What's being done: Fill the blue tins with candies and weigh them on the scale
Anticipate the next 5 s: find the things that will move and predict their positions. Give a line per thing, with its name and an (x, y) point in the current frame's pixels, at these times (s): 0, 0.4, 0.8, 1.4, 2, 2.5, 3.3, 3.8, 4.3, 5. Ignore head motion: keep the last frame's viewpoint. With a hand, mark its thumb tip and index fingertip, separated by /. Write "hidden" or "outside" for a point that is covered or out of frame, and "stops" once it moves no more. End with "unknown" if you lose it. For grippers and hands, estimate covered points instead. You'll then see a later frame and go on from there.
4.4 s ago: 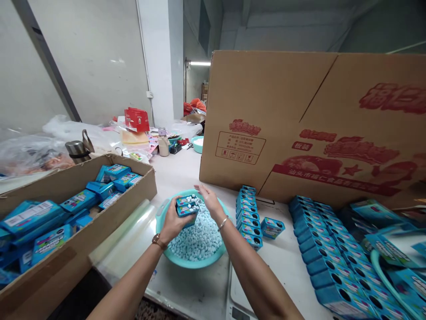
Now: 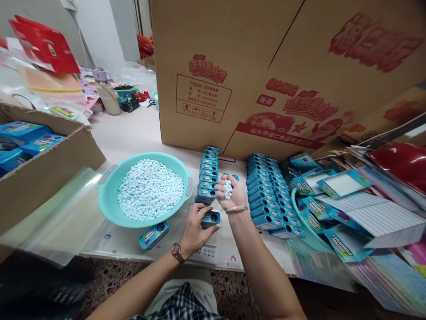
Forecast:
blue candy tin: (210, 218) (213, 215) (213, 217) (213, 217) (209, 217) (209, 217) (217, 217) (217, 217) (216, 217) (234, 204)
handful of pale blue candies: (228, 189) (231, 207) (226, 210) (233, 207) (254, 216) (249, 214) (233, 210) (234, 212) (241, 213) (263, 230)
left hand: (217, 224)/(215, 208) (218, 220)/(220, 208) (218, 221)/(222, 207) (219, 224)/(218, 208) (184, 219)/(185, 207) (199, 218)/(203, 212) (221, 212)/(221, 212) (229, 214)/(227, 213) (217, 217)/(217, 217) (233, 204)/(238, 201)
right hand: (227, 172)/(226, 178) (237, 192)/(234, 197) (235, 195)/(231, 202) (238, 193)/(237, 199) (256, 204)/(258, 210) (251, 203)/(252, 208) (240, 197)/(241, 204) (239, 199)/(240, 206) (243, 199)/(248, 206) (266, 220)/(271, 226)

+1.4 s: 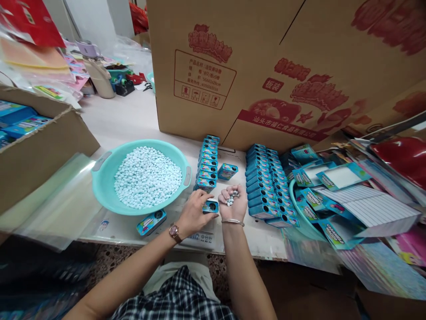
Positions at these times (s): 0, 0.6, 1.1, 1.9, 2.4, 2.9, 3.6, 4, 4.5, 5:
blue candy tin: (210, 207) (207, 207) (207, 207) (215, 207) (214, 207) (213, 207) (230, 194) (229, 185) (227, 176) (227, 176)
blue candy tin: (152, 222) (152, 222) (152, 222) (152, 222) (152, 222) (152, 222) hidden hidden (152, 224) (166, 228)
handful of pale blue candies: (232, 197) (251, 206) (247, 204) (231, 201) (232, 202) (239, 204) (259, 220) (264, 225) (235, 207) (245, 218)
left hand: (216, 214)/(216, 198) (181, 209)/(182, 196) (197, 207)/(201, 201) (219, 202)/(219, 202) (227, 204)/(225, 203) (215, 207)/(215, 207) (231, 194)/(236, 191) (238, 176)/(246, 168) (154, 236)/(148, 219) (163, 234)/(163, 214)
right hand: (237, 184)/(235, 190) (254, 194)/(256, 201) (249, 194)/(251, 199) (238, 188)/(239, 194) (238, 189)/(238, 196) (242, 190)/(246, 197) (263, 210)/(267, 216) (268, 215)/(273, 219) (237, 196)/(240, 201) (247, 207)/(251, 210)

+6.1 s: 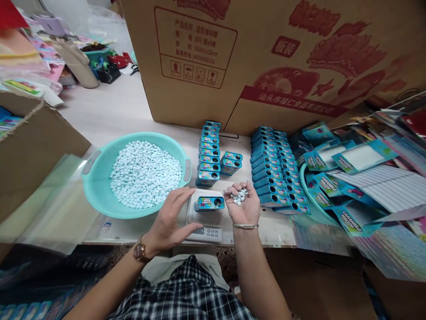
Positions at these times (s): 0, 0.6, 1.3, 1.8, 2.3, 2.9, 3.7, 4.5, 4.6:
blue candy tin: (210, 204) (214, 202) (214, 202) (211, 204) (211, 204) (219, 202) (213, 206) stops
handful of pale blue candies: (240, 196) (230, 197) (220, 199) hidden hidden hidden hidden hidden hidden
left hand: (200, 223)/(196, 191) (219, 209)/(222, 194) (219, 213)/(221, 196) (186, 208)/(185, 191) (205, 209)/(207, 195) (217, 205)/(216, 202) (203, 206)/(202, 206) (206, 197)/(210, 192) (180, 188)/(183, 183)
right hand: (245, 181)/(245, 188) (242, 179)/(237, 188) (237, 185)/(234, 193) (274, 189)/(272, 196) (261, 191)/(261, 196) (246, 186)/(243, 193) (265, 187)/(265, 194) (263, 191)/(261, 198) (266, 190)/(263, 197)

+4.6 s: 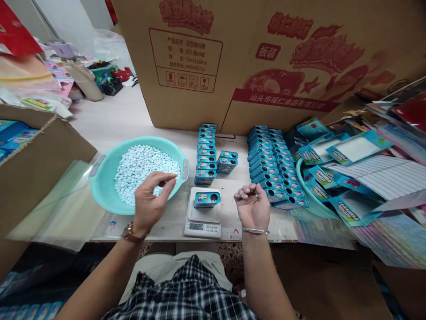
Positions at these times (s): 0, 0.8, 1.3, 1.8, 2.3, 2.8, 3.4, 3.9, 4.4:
left hand: (175, 183)/(178, 178) (189, 209)/(190, 197) (211, 207)/(213, 190) (204, 205)/(203, 188) (135, 225)/(130, 213) (131, 233)/(128, 221) (155, 228)/(154, 218) (162, 228)/(162, 218) (156, 229)/(155, 218)
right hand: (256, 182)/(254, 190) (238, 177)/(236, 188) (225, 180)/(224, 185) (232, 180)/(230, 184) (151, 185)/(154, 176) (156, 176)/(152, 178) (209, 182)/(210, 183) (190, 178)/(183, 179) (202, 217)/(200, 193)

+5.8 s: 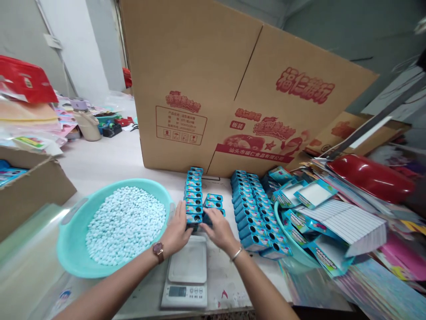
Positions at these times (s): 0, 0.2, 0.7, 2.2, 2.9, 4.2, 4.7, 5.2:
blue candy tin: (213, 204) (213, 204) (213, 204) (213, 204) (213, 204) (213, 204) (219, 207) (222, 203)
blue candy tin: (214, 197) (214, 197) (214, 197) (214, 197) (214, 197) (215, 197) (220, 201) (227, 202)
blue candy tin: (193, 220) (193, 220) (200, 229) (220, 221) (220, 221) (220, 221) (218, 223) (212, 205)
blue candy tin: (194, 210) (194, 210) (194, 210) (190, 212) hidden (218, 230) (216, 229) (207, 205)
blue candy tin: hidden hidden (192, 202) (192, 202) (190, 213) hidden (215, 236) (202, 205)
left hand: (191, 227)/(188, 202) (196, 228)/(179, 207) (205, 239)/(193, 220) (193, 232)/(180, 213) (192, 240)/(180, 221) unknown
right hand: (203, 222)/(203, 205) (199, 224)/(200, 210) (207, 235)/(207, 220) (195, 220)/(192, 204) (196, 219)/(190, 200) (216, 199)/(216, 191) (217, 196)/(218, 193) (228, 194)/(223, 189)

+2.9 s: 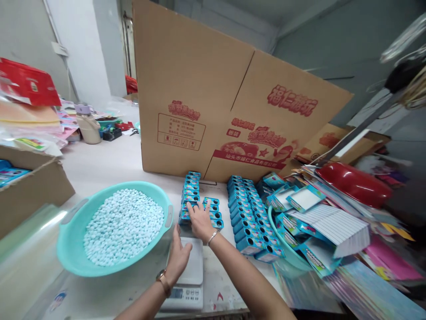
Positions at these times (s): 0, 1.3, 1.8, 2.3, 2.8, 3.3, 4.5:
blue candy tin: (214, 208) (214, 208) (217, 210) (219, 207) (224, 218) (226, 231) (227, 193)
blue candy tin: (216, 215) (216, 215) (216, 216) (214, 208) (218, 216) (221, 224) (227, 188)
blue candy tin: (212, 202) (211, 201) (216, 205) (224, 206) (229, 224) (228, 242) (224, 200)
blue candy tin: (218, 224) (218, 224) (215, 225) (209, 209) (211, 214) (215, 219) (227, 184)
blue candy tin: hidden (214, 233) (212, 233) (204, 209) (204, 212) (209, 213) (227, 181)
blue candy tin: (187, 216) hidden (212, 240) (199, 209) (197, 210) (204, 207) (226, 176)
right hand: (193, 222)/(187, 203) (212, 203)/(212, 195) (214, 200)/(214, 198) (224, 199)/(220, 194) (228, 214)/(226, 205) (225, 244)/(231, 224) (219, 202)/(227, 191)

